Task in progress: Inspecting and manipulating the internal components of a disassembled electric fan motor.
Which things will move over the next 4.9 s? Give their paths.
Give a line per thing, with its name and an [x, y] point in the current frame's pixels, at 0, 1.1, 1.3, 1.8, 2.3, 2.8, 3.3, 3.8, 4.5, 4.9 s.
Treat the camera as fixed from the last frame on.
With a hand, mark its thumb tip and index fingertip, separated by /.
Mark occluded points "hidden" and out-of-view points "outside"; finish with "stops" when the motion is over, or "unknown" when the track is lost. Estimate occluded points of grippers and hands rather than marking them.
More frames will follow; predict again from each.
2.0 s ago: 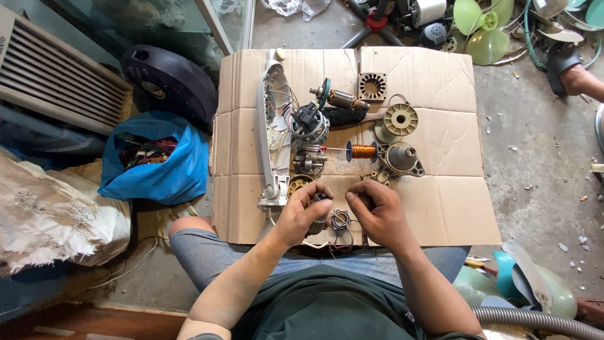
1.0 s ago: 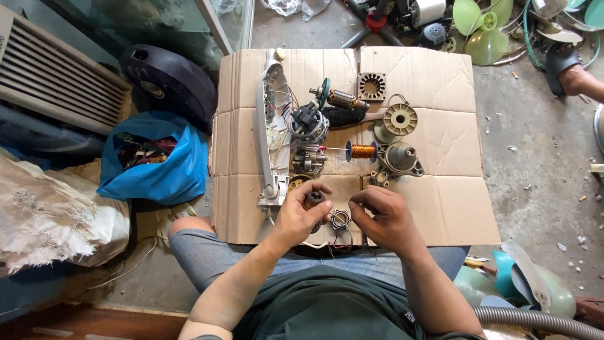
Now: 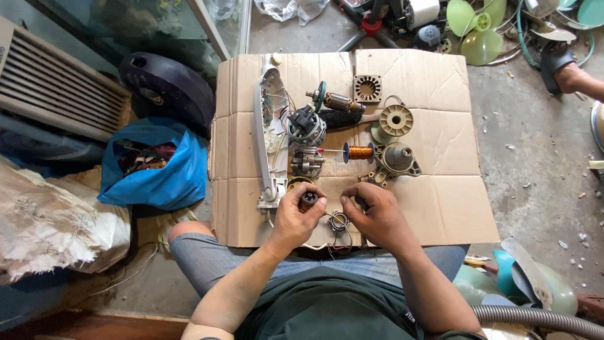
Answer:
small grey motor armature with copper windings: [308, 205] [313, 214] [316, 219] [314, 219] [315, 221] [318, 217] [323, 205] [327, 234] [321, 250] [321, 241]
left hand: [323, 201]/[324, 199] [328, 207]/[328, 205] [331, 211]/[330, 210] [327, 210]/[328, 207] [330, 212]/[330, 210] [336, 222]/[334, 204] [343, 221]/[327, 196] [336, 256]/[328, 224] [338, 274]/[326, 239] [340, 266]/[334, 220]
right hand: [341, 201]/[342, 201] [331, 216]/[331, 216] [338, 208]/[339, 209] [343, 205]/[344, 205] [341, 211]/[338, 210] [340, 213]/[343, 217] [343, 214]/[349, 212] [345, 222]/[341, 221] [336, 242]/[332, 242] [340, 238]/[341, 242]

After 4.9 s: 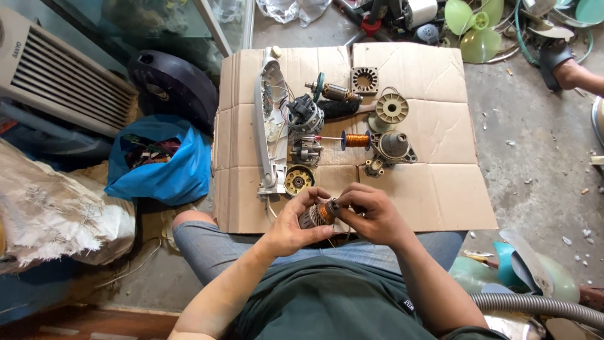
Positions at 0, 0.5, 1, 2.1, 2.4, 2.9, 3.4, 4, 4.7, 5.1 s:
small grey motor armature with copper windings: [318, 214] [299, 212] [297, 204] [306, 204] [305, 201] [296, 200] [309, 196] [298, 187] [299, 186] [288, 182]
left hand: [336, 237]/[331, 196] [296, 201]/[312, 197] [291, 189]/[309, 193] [304, 192]/[319, 195] [303, 188]/[320, 192] [293, 186]/[311, 189] [309, 184]/[318, 182] [295, 170]/[306, 172] [296, 172]/[307, 172] [282, 166]/[292, 168]
right hand: [336, 211]/[337, 215] [352, 206]/[343, 203] [352, 199]/[348, 201] [340, 196]/[327, 172] [331, 200]/[323, 188] [352, 186]/[351, 190] [321, 209]/[328, 201] [338, 213]/[333, 198] [386, 181]/[379, 160] [364, 233]/[372, 248]

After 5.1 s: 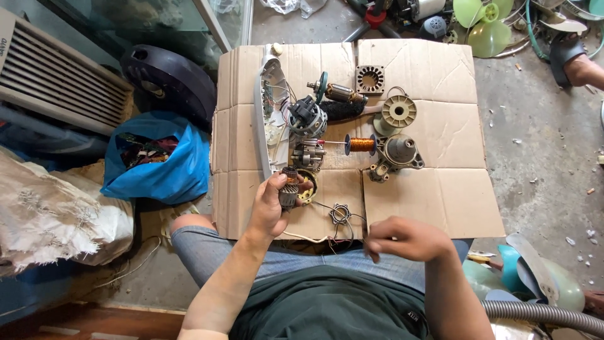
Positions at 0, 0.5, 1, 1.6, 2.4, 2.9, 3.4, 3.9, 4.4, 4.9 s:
small grey motor armature with copper windings: [289, 190] [282, 192] [311, 211] stops
left hand: [283, 174]/[293, 175] [276, 176]/[287, 177] [309, 195]/[324, 194] [317, 204]/[325, 202] [320, 203]/[318, 201] [323, 206]/[323, 205] [324, 205]/[326, 202] [326, 203]/[322, 197] [323, 199]/[317, 192] [328, 203]/[320, 195]
right hand: [369, 246]/[377, 262] [439, 174]/[422, 177] [328, 212]/[329, 182] [334, 205]/[334, 205] [338, 203]/[339, 203] [334, 205]/[334, 204] stops

